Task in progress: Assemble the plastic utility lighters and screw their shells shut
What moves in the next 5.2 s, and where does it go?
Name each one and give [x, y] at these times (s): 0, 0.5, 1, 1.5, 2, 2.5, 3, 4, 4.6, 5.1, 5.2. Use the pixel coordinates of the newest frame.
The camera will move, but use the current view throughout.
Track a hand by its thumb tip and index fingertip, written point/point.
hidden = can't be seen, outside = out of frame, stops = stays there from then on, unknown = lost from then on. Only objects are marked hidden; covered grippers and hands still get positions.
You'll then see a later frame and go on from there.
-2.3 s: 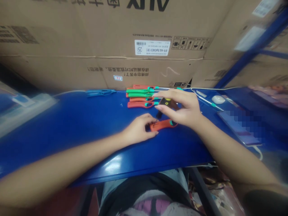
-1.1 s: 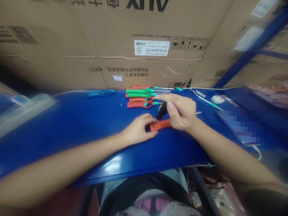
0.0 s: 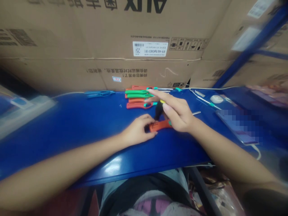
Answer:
black and yellow screwdriver: [159, 110] [158, 109] [163, 109] [158, 110] [159, 110] [162, 103] [163, 114] [153, 111] [154, 111] [157, 106] [164, 96]
orange utility lighter: [161, 125] [160, 125] [162, 126] [161, 126] [161, 127] [161, 125] [147, 122] [146, 114] stops
green utility lighter: [140, 96] [140, 96] [140, 96] [140, 96] [140, 96] [140, 96] [140, 96] [140, 96] [147, 95] [150, 94] [152, 94]
left hand: [156, 132]/[158, 125] [156, 132]/[157, 127] [156, 132]/[158, 127] [156, 132]/[157, 127] [156, 132]/[155, 129] [153, 130]/[155, 124] [131, 107]/[130, 103] [130, 101]/[127, 99] [136, 94]/[133, 94] [142, 97]/[139, 95] [142, 98]/[138, 97]
right hand: [162, 109]/[147, 96] [156, 112]/[146, 100] [153, 115]/[151, 103] [155, 113]/[146, 105] [153, 115]/[146, 106] [159, 100]/[156, 88] [152, 100]/[150, 105] [150, 113]/[149, 109] [150, 112]/[148, 108] [154, 106]/[152, 104] [160, 96]/[158, 94]

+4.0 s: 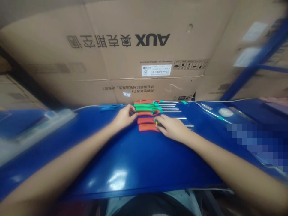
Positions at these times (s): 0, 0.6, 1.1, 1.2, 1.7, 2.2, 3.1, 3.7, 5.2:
black and yellow screwdriver: [159, 124] [160, 124] [163, 119] [170, 110] [165, 104] [163, 109] [163, 111] [163, 107] [156, 102]
orange utility lighter: [149, 113] [150, 113] [150, 113] [150, 113] [148, 113] [146, 114] [141, 113] stops
green utility lighter: [148, 109] [153, 108] [157, 108] [158, 108] [154, 109] [150, 109] [151, 112] [154, 113] [154, 113]
left hand: [138, 114]/[135, 112] [144, 107]/[140, 107] [149, 110]/[146, 108] [149, 111]/[145, 110] [142, 118]/[141, 114] [141, 118]/[141, 113] [139, 111]/[140, 105] [137, 109]/[138, 106] [138, 106]/[139, 104]
right hand: [156, 126]/[155, 122] [157, 125]/[154, 121] [160, 119]/[158, 117] [166, 110]/[164, 107] [160, 109]/[161, 109] [156, 117]/[158, 113] [159, 118]/[155, 113] [156, 110]/[154, 106] [153, 107]/[154, 103]

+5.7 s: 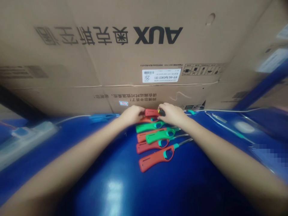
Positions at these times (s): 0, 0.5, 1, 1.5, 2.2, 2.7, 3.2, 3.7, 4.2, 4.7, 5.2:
black and yellow screwdriver: [162, 112] [167, 110] [166, 156] [163, 150] [147, 127] [139, 133] [140, 129] [138, 131] [139, 130] [169, 143] [168, 142]
orange utility lighter: [158, 157] [158, 157] [156, 171] [154, 161] [151, 150] stops
orange utility lighter: [153, 113] [153, 115] [147, 112] [154, 166] [160, 162] [153, 157] [156, 158] stops
small metal screw: hidden hidden hidden hidden [120, 145] [120, 145] [120, 145] [119, 146] [118, 148] [136, 158] [139, 161]
left hand: [143, 116]/[146, 116] [141, 118]/[144, 114] [135, 119]/[136, 109] [130, 180]/[136, 158] [148, 178]/[150, 167] [146, 170]/[147, 158] [143, 170]/[144, 161] [126, 143]/[125, 139] [121, 141]/[121, 140] [138, 163]/[139, 158] [140, 166]/[140, 165]
right hand: [159, 118]/[159, 112] [161, 114]/[164, 112] [173, 177]/[170, 162] [164, 158]/[160, 154] [129, 131]/[138, 131] [128, 134]/[130, 132] [131, 126]/[135, 125] [131, 127]/[136, 126] [134, 123]/[137, 125] [177, 129]/[169, 134] [172, 130]/[168, 136]

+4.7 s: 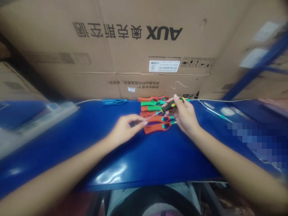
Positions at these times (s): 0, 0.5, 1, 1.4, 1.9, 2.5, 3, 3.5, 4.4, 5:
black and yellow screwdriver: [168, 106] [167, 110] [169, 111] [170, 111] [170, 112] [169, 113] [164, 116] [162, 118] [149, 114] [148, 121]
small metal screw: [145, 121] [146, 125] [148, 126] [150, 127] [150, 128] [150, 130] [150, 133] hidden hidden hidden
left hand: [147, 123]/[146, 122] [147, 127]/[147, 128] [149, 129]/[149, 130] [151, 130]/[150, 131] [150, 131]/[150, 133] [154, 141]/[157, 127] [150, 137]/[154, 128] [151, 140]/[156, 130] stops
right hand: [174, 95]/[169, 102] [171, 99]/[167, 107] [171, 100]/[168, 108] [172, 101]/[170, 108] [172, 101]/[170, 108] [165, 119]/[169, 100] [158, 124]/[161, 104] [158, 127]/[157, 105] [149, 110]/[140, 100] [145, 115]/[141, 111]

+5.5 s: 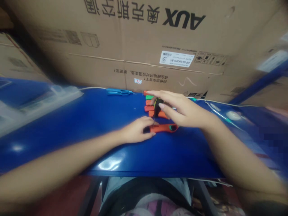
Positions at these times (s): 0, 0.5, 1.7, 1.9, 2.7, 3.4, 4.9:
black and yellow screwdriver: [157, 109] [162, 107] [157, 110] [158, 114] [163, 111] [162, 110] [155, 107]
right hand: [160, 106]/[145, 97] [155, 110]/[150, 102] [159, 107]/[147, 105] [156, 110]/[151, 103] [158, 112]/[154, 108] [158, 110]/[154, 101] [159, 106]/[145, 99]

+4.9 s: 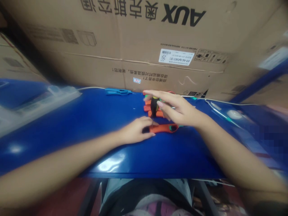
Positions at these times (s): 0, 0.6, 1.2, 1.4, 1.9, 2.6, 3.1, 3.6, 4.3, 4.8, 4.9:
black and yellow screwdriver: [154, 107] [156, 113] [161, 112] [159, 110] [156, 114] [158, 110] [158, 109] [161, 110] [155, 114] stops
right hand: [159, 106]/[144, 99] [155, 113]/[146, 108] [159, 109]/[155, 105] [163, 106]/[149, 102] [158, 112]/[146, 105] [159, 110]/[148, 99] [161, 107]/[151, 102] [154, 116]/[154, 111] [160, 112]/[145, 105] [159, 112]/[147, 106] [157, 114]/[147, 111]

